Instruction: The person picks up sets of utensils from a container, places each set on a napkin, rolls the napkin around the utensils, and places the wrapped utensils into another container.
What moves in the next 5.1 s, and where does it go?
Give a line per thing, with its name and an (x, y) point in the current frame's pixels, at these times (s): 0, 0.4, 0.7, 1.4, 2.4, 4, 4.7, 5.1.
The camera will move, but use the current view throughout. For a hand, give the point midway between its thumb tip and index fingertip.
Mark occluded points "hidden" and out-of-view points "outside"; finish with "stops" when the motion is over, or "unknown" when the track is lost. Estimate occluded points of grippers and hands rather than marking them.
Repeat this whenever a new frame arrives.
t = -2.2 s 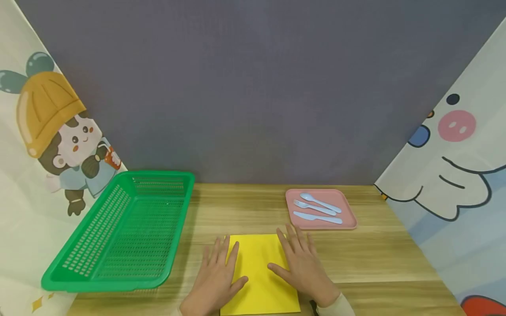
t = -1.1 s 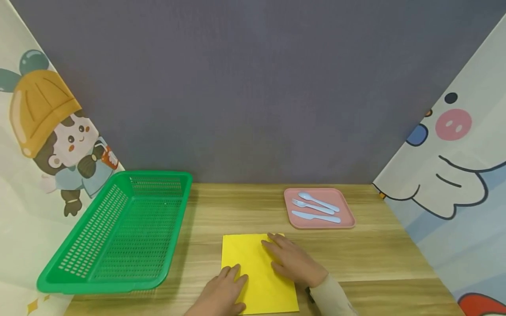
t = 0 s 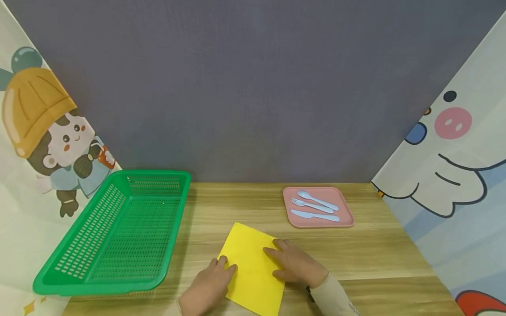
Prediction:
light blue plastic knife: (315, 216) (315, 216) (315, 216) (315, 216) (315, 216) (314, 216) (307, 212) (285, 219)
left hand: (231, 282) (226, 271) (235, 273) (236, 273) (265, 245) (297, 236) (269, 243) (236, 259)
right hand: (271, 264) (270, 265) (271, 267) (271, 268) (301, 232) (320, 217) (316, 217) (294, 226)

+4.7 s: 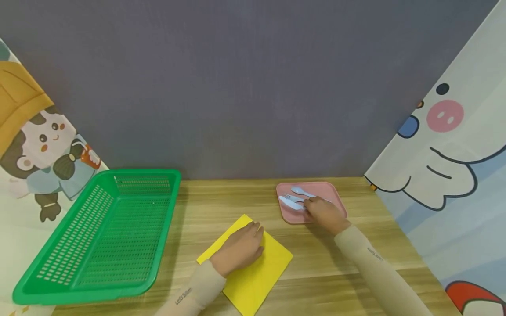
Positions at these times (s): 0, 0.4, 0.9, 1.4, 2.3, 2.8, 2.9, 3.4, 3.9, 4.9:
light blue plastic knife: (301, 208) (280, 216) (257, 225) (242, 229) stops
left hand: (264, 241) (231, 258) (219, 265) (219, 269) (220, 274) (220, 274) (220, 274) (222, 264) (248, 249) (294, 233)
right hand: (310, 212) (289, 223) (261, 232) (244, 234) (243, 237) (243, 237) (243, 238) (250, 238) (280, 231) (312, 206)

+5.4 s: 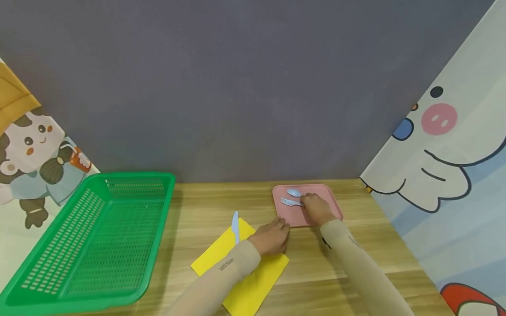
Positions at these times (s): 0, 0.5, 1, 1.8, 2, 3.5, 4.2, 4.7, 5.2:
light blue plastic fork: (301, 205) (300, 204) (292, 203) (260, 221) (255, 223) (244, 232) stops
left hand: (290, 236) (289, 236) (275, 236) (225, 258) (223, 264) (221, 273) (221, 269) (255, 255) (285, 244)
right hand: (306, 207) (306, 206) (300, 207) (264, 226) (258, 229) (245, 234) (249, 233) (265, 226) (293, 211)

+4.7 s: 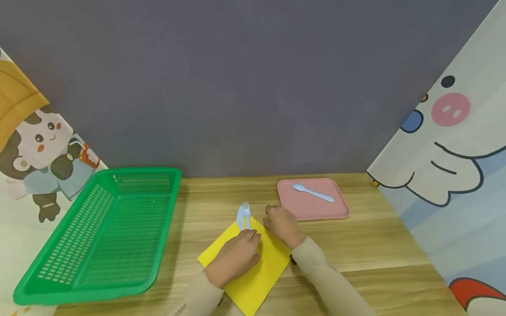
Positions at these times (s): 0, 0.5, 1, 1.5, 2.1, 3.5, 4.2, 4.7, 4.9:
light blue plastic spoon: (313, 193) (313, 193) (311, 191) (310, 191) (309, 190) (268, 219) (265, 209) (259, 224) (257, 225)
left hand: (261, 249) (290, 238) (298, 230) (298, 231) (299, 232) (233, 256) (230, 266) stops
right hand: (270, 220) (299, 206) (317, 196) (316, 195) (316, 193) (271, 221) (271, 212) (261, 224) (259, 226)

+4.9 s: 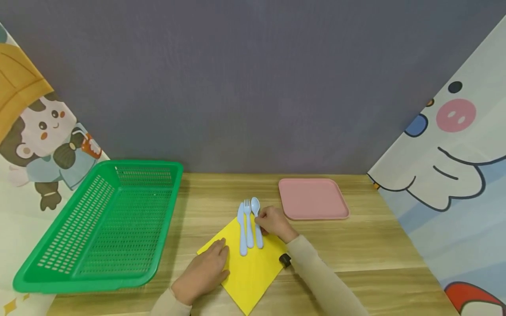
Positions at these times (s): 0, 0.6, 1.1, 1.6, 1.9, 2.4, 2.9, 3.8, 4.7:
yellow napkin: (246, 258) (246, 258) (246, 258) (246, 258) (246, 258) (246, 258) (246, 258) (247, 248) (247, 240)
left hand: (229, 263) (229, 263) (229, 263) (228, 264) (228, 274) (227, 288) (226, 287) (226, 264) (224, 246)
right hand: (260, 224) (260, 224) (260, 224) (265, 224) (271, 238) (272, 278) (271, 276) (273, 271) (277, 245)

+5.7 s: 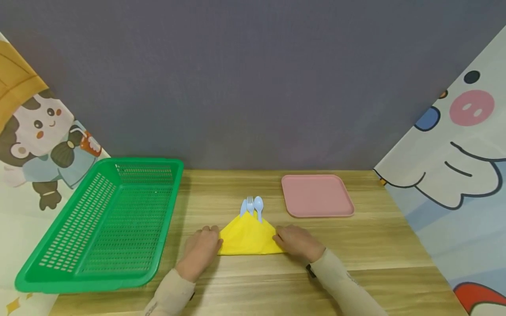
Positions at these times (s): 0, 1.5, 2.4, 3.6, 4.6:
left hand: (218, 244) (254, 246) stops
right hand: (280, 242) (264, 248) (268, 248) (285, 250) (270, 244)

